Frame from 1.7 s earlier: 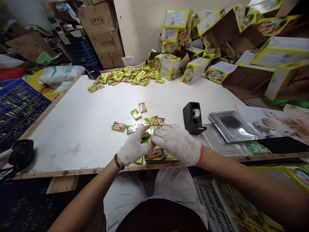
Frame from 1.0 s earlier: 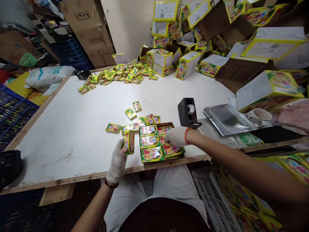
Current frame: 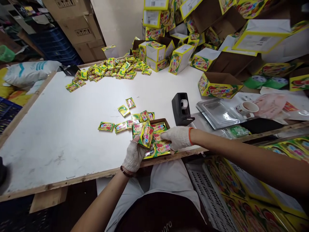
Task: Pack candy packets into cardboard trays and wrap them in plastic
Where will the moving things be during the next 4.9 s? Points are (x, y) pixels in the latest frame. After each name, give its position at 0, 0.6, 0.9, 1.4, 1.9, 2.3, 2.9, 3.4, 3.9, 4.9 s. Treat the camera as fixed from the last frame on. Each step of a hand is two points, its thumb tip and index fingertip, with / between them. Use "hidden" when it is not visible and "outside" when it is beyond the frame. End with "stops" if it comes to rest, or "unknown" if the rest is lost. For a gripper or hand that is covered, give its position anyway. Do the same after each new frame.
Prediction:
stack of candy packets: (146, 135) (146, 135) (146, 135) (147, 134) (162, 129) (162, 135) stops
stack of candy packets: (121, 127) (121, 127) (121, 127) (121, 127) (121, 127) (123, 126) (151, 118) (158, 120) (159, 123) (160, 126)
left hand: (143, 134)/(145, 129) (142, 134)/(146, 129) (141, 134)/(144, 129) (141, 133)/(146, 130) (138, 129)/(141, 127) (123, 131)/(123, 125) (151, 123)/(144, 113) (167, 137)/(165, 136) (170, 145)/(169, 140) (168, 140)/(165, 139)
right hand: (173, 151)/(164, 142) (170, 145)/(164, 141) (170, 143)/(165, 143) (167, 142)/(161, 138) (165, 127)/(159, 127) (162, 134)/(158, 133) (154, 121)/(150, 120) (159, 118)/(154, 116) (158, 118)/(153, 117) (160, 124)/(160, 124)

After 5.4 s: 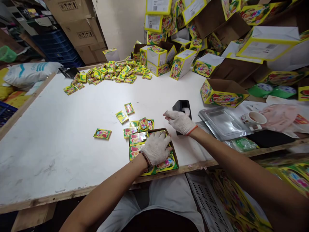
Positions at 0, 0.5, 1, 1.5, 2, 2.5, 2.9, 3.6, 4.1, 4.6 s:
stack of candy packets: (130, 132) (133, 125) (116, 129) (143, 145) (146, 146) (146, 144) (141, 150) (140, 151) hidden hidden
stack of candy packets: (143, 124) (143, 123) (145, 115) (159, 149) (160, 150) (162, 150) (160, 148) stops
stack of candy packets: (102, 134) (102, 134) (102, 134) (102, 134) (102, 134) (102, 134) (102, 134) (107, 130) (151, 121) (158, 135)
left hand: (171, 149)/(170, 136) (135, 126)/(140, 122) (121, 134)/(115, 125) (148, 152)/(140, 136) (149, 153)/(142, 137) (148, 154)/(143, 135) (137, 145)/(129, 128) (108, 135)/(104, 131) (151, 131)/(145, 120) (142, 134)/(144, 132)
right hand: (168, 120)/(161, 117) (144, 122)/(140, 116) (149, 119)/(147, 116) (165, 159)/(162, 159) (154, 162)/(152, 147) (158, 161)/(152, 147) (160, 139)/(157, 140) (157, 144)/(152, 137) (159, 115)/(157, 110) (154, 129)/(151, 130)

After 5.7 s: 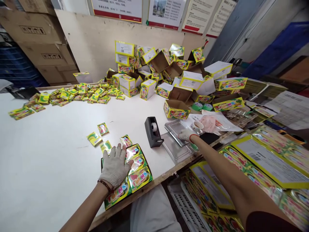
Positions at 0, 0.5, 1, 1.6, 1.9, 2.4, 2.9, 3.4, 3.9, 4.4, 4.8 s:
clear plastic sheet: (178, 132) (171, 129) (161, 125) (129, 168) (127, 172) (128, 171) (128, 171) (127, 171) (128, 171) (128, 171) (128, 168)
strip of clear tape: hidden hidden hidden hidden hidden hidden hidden (161, 145) (146, 154) (146, 159) hidden
left hand: (130, 159)/(124, 146) (130, 159)/(124, 146) (120, 149)/(108, 131) (108, 153)/(111, 158) (114, 157)/(117, 156) (145, 164)/(144, 150) (148, 165)/(144, 150) (148, 164)/(144, 150) (149, 166)/(143, 149) (143, 161)/(145, 150) (122, 196)/(133, 182)

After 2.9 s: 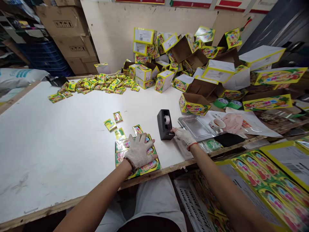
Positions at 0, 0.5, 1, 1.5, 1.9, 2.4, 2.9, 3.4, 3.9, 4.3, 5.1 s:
cardboard candy tray: (138, 157) (138, 157) (138, 157) (138, 157) (137, 155) (138, 140) stops
clear plastic sheet: (138, 157) (137, 156) (138, 156) (137, 157) (137, 154) (138, 139) stops
strip of clear tape: hidden (172, 138) (156, 144) (155, 149) hidden hidden hidden hidden hidden hidden hidden
strip of clear tape: hidden hidden hidden hidden hidden hidden (172, 137) (147, 156) (152, 157) (145, 155) (142, 155)
left hand: (157, 154)/(154, 140) (157, 154)/(154, 140) (157, 156)/(154, 140) (153, 150)/(155, 141) (131, 176)/(141, 166) (140, 158)/(146, 149) (137, 158)/(142, 153) (138, 160)/(145, 151) (138, 162)/(144, 153) (141, 154)/(142, 158) (142, 155)/(140, 154)
right hand: (173, 128)/(173, 133) (173, 140)/(174, 145) (158, 149)/(163, 149) (151, 153)/(153, 153) (177, 130)/(177, 133) (172, 137)/(173, 142) (169, 139)/(171, 143) (145, 154)/(150, 161) (150, 158)/(151, 161) (145, 156)/(146, 160) (143, 157)/(141, 147)

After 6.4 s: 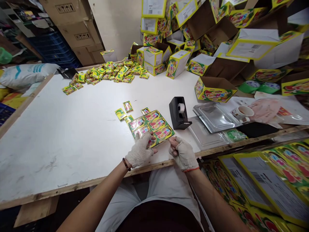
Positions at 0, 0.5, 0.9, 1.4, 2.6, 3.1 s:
strip of clear tape: (165, 142) (163, 142) (162, 144) (162, 154) hidden hidden
left hand: (153, 150)/(155, 141) (149, 148)/(155, 142) (155, 149)/(160, 142) (162, 141)/(162, 139) (137, 148)/(140, 138) (142, 146)/(144, 146)
right hand: (169, 138)/(171, 142) (166, 148)/(165, 146) (165, 151)/(164, 148) (163, 157)/(162, 158) (159, 130)/(157, 122) (188, 117)/(187, 122)

